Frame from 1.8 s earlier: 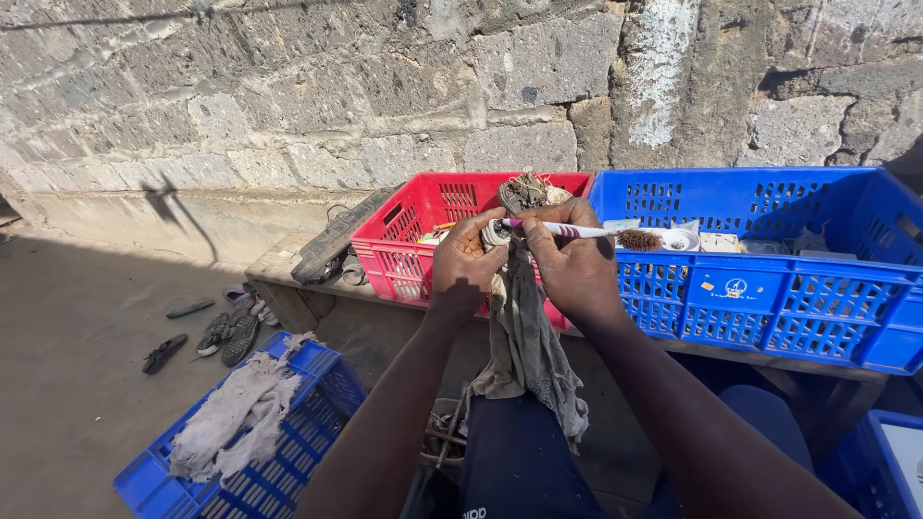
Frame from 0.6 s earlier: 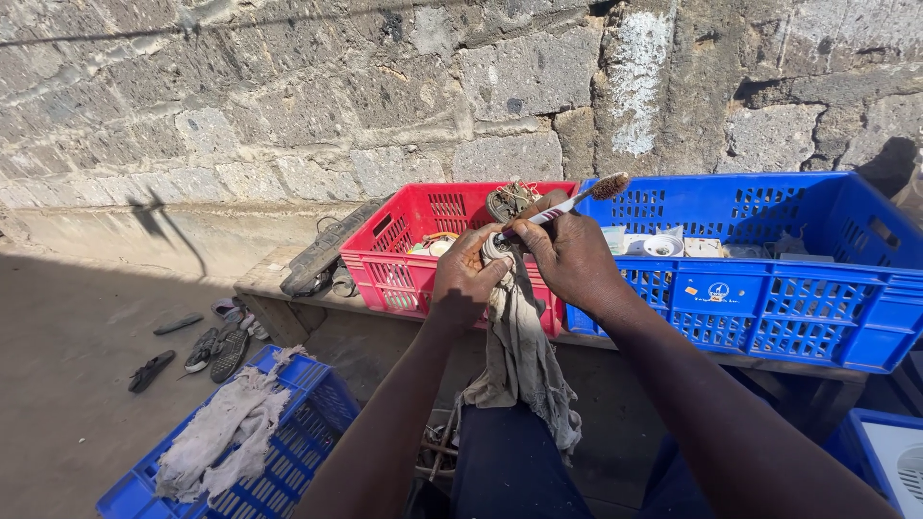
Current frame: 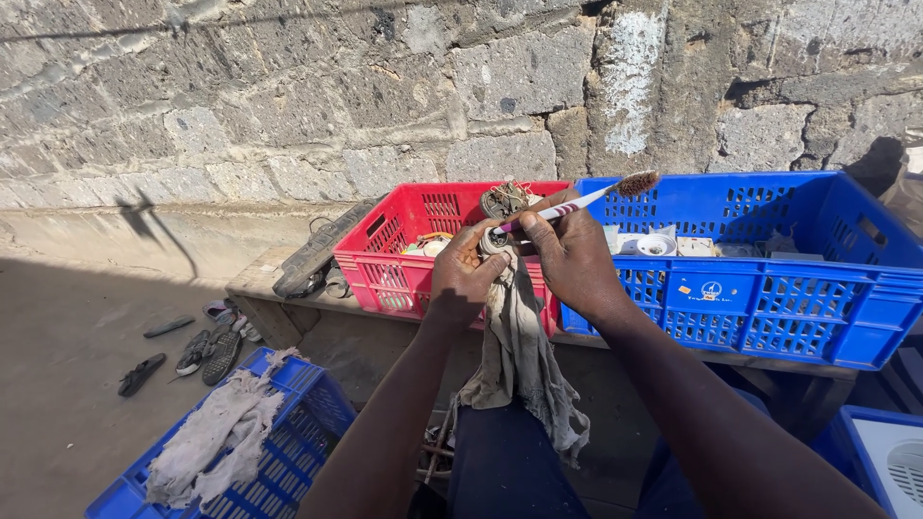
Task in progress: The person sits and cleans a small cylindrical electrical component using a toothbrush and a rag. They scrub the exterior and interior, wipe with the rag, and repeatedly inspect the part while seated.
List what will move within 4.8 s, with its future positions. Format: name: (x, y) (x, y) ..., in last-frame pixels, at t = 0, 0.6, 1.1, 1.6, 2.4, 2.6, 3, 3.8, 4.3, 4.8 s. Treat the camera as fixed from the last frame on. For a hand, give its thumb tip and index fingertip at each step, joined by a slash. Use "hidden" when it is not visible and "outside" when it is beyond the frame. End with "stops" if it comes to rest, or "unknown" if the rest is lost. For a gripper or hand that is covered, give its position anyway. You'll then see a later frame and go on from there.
white and purple toothbrush: (574, 205) (566, 209) (565, 224) (556, 216) (549, 217) (569, 211) (570, 230) (548, 240) (562, 241) (547, 234)
black cylindrical bulb holder: (496, 238) (496, 243) (498, 245) (490, 245) (497, 245) (492, 243) (475, 248) stops
left hand: (508, 255)/(498, 219) (509, 259)/(500, 222) (509, 262)/(501, 226) (499, 262)/(491, 227) (503, 263)/(497, 227) (505, 260)/(492, 222) (488, 254)/(462, 241) (476, 247)/(477, 246) (479, 244)/(478, 243) (484, 243)/(479, 245)
right hand: (528, 215)/(528, 218) (522, 217)/(527, 220) (527, 227)/(530, 227) (510, 227)/(517, 224) (509, 230)/(515, 228) (521, 219)/(522, 223) (518, 234)/(529, 238) (509, 234)/(499, 241) (516, 234)/(504, 241) (501, 232)/(499, 238)

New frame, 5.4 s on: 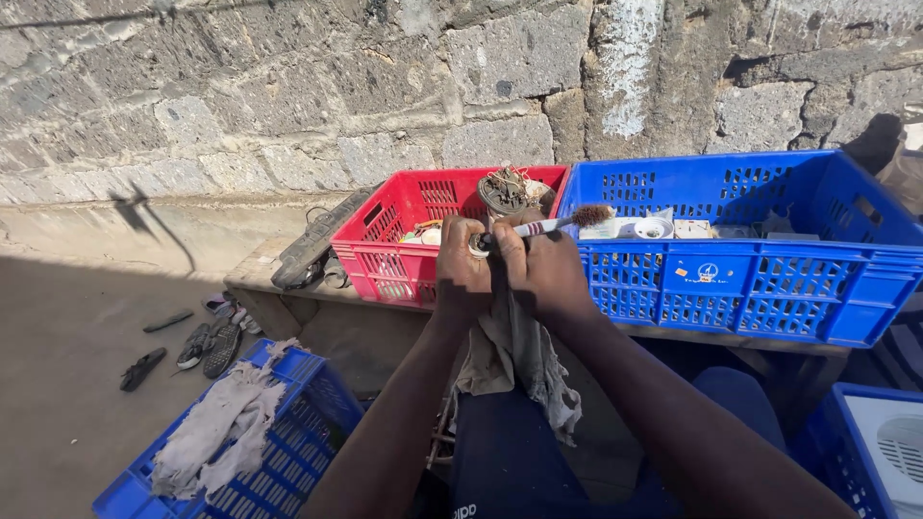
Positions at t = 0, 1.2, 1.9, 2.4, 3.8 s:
white and purple toothbrush: (545, 226) (528, 387) (499, 412) (497, 437) (544, 451)
stained beige rag: (515, 346) (500, 419) (469, 412) stops
black cylindrical bulb holder: (482, 244) (475, 417) (488, 450) (502, 448) (507, 445)
left hand: (498, 228)/(482, 237) (497, 432)/(482, 413) (514, 483)/(497, 468) (531, 477)/(503, 463) (533, 455)/(497, 450)
right hand: (501, 223)/(500, 224) (490, 401)/(488, 399) (494, 398)/(513, 438) (490, 427)/(504, 435) (540, 422)/(569, 473)

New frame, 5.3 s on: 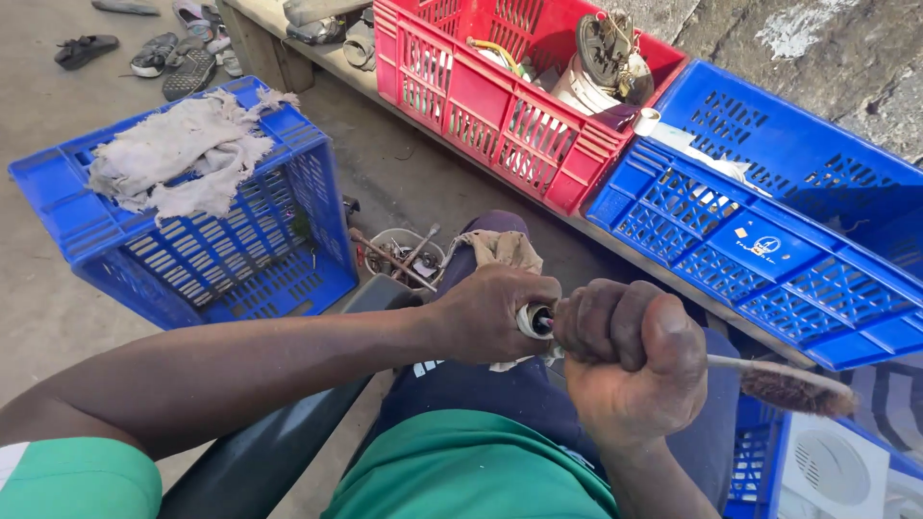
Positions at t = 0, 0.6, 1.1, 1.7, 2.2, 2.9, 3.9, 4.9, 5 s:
white and purple toothbrush: (678, 356) (737, 380) (747, 396) (750, 315) (692, 332) (640, 360) (616, 380) (622, 371) (621, 365)
stained beige rag: (505, 262) (497, 258) (503, 263) (507, 256) (535, 313) (535, 305) (533, 309) (549, 307) (550, 305)
black cylindrical bulb holder: (539, 320) (538, 316) (541, 325) (530, 315) (533, 297) (519, 318) (505, 360) (521, 364) (520, 362)
left hand: (562, 341)/(531, 325) (567, 344)/(537, 319) (571, 353)/(537, 325) (556, 343)/(527, 309) (526, 326)/(538, 287) (518, 348)/(529, 333) (520, 402)/(516, 355) (534, 387)/(540, 370) (534, 385)/(538, 368)
right hand: (662, 311)/(631, 363) (821, 370)/(736, 432) (836, 387)/(756, 447) (784, 261)/(731, 317) (651, 308)/(647, 315) (645, 390)/(606, 331) (596, 382)/(565, 357) (556, 361)/(555, 375) (551, 356)/(550, 370)

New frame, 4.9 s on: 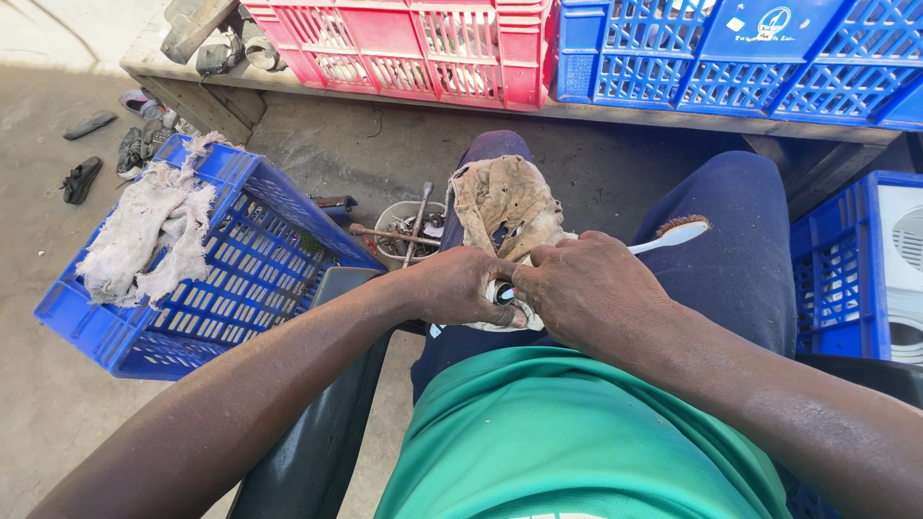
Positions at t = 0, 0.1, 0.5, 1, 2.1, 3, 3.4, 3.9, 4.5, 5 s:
white and purple toothbrush: (606, 257) (603, 251) (603, 242) (592, 233) (591, 238) (638, 258) (642, 242) (630, 234) (620, 243) (625, 242)
stained beige rag: (508, 223) (509, 222) (508, 221) (506, 220) (513, 209) (507, 217) (480, 223) (494, 239) (488, 240) (487, 241)
black cylindrical bulb holder: (503, 294) (502, 293) (507, 289) (503, 292) (503, 284) (513, 254) (540, 230) (548, 216) (536, 234) (538, 227)
left hand: (521, 312)/(529, 291) (522, 311)/(527, 289) (527, 310)/(523, 293) (524, 309)/(518, 292) (521, 297)/(510, 283) (546, 280)/(539, 245) (535, 251)/(554, 193) (526, 226)/(537, 192) (526, 231)/(546, 193) (533, 238)/(545, 210)
right hand: (528, 278)/(539, 291) (522, 275)/(533, 288) (531, 246)/(538, 255) (527, 255)/(530, 259) (517, 263)/(525, 277) (527, 292)/(539, 250) (546, 256)/(548, 210) (569, 227)/(559, 196) (555, 243)/(542, 214) (549, 238)/(539, 205)

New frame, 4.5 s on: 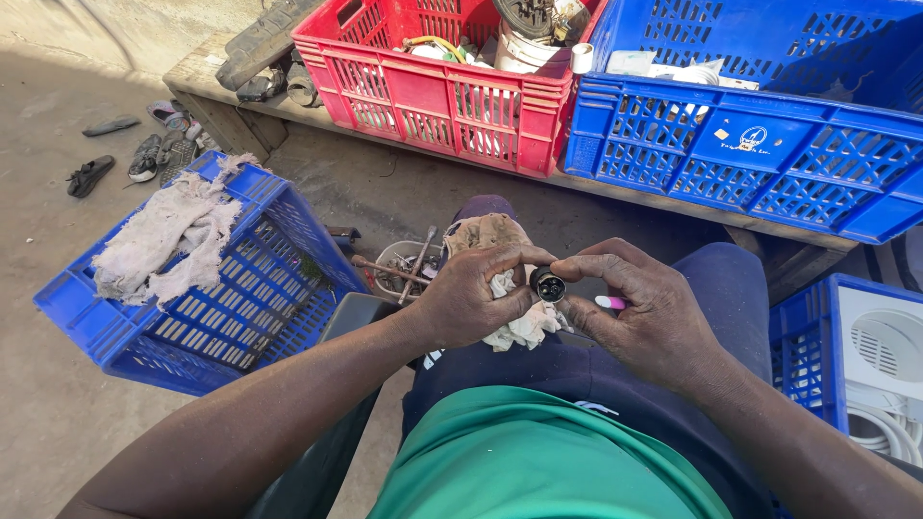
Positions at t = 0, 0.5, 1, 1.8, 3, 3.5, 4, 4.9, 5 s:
white and purple toothbrush: (620, 303) (625, 302) (624, 305) (630, 288) (638, 294) (636, 297) (632, 299) stops
black cylindrical bulb holder: (548, 285) (551, 280) (562, 287) (570, 282) (571, 274) (565, 277) stops
left hand: (539, 282)/(559, 252) (545, 289)/(557, 266) (545, 302)/(549, 280) (555, 299)/(554, 277) (547, 287)/(553, 254) (549, 285)/(553, 253) (551, 292)/(550, 255) (548, 282)/(556, 261) (550, 284)/(557, 262)

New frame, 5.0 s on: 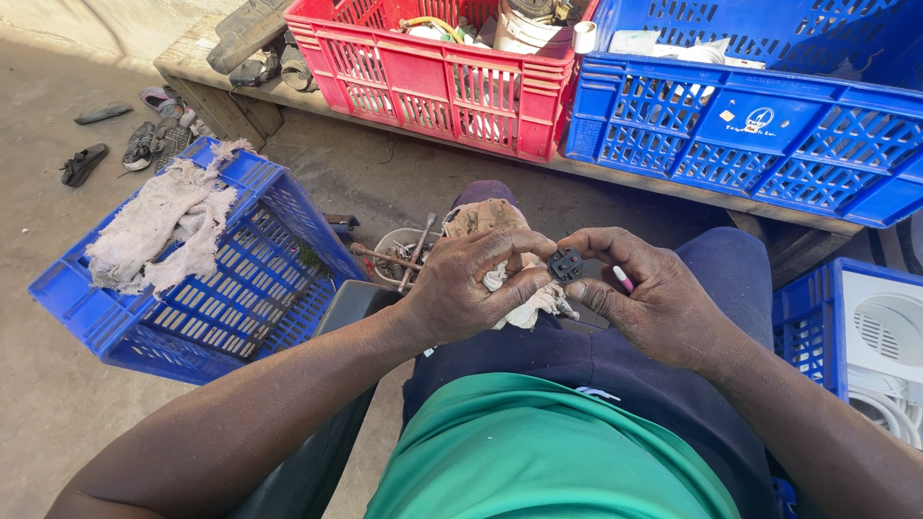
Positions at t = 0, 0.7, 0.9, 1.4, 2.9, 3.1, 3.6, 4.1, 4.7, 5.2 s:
left hand: (550, 270)/(557, 248) (555, 275)/(555, 255) (557, 273)/(551, 260) (550, 270)/(556, 253) (549, 274)/(556, 249) (543, 274)/(549, 253) (534, 280)/(538, 271) (530, 277)/(523, 273) (547, 263)/(548, 234) (557, 285)/(568, 231)

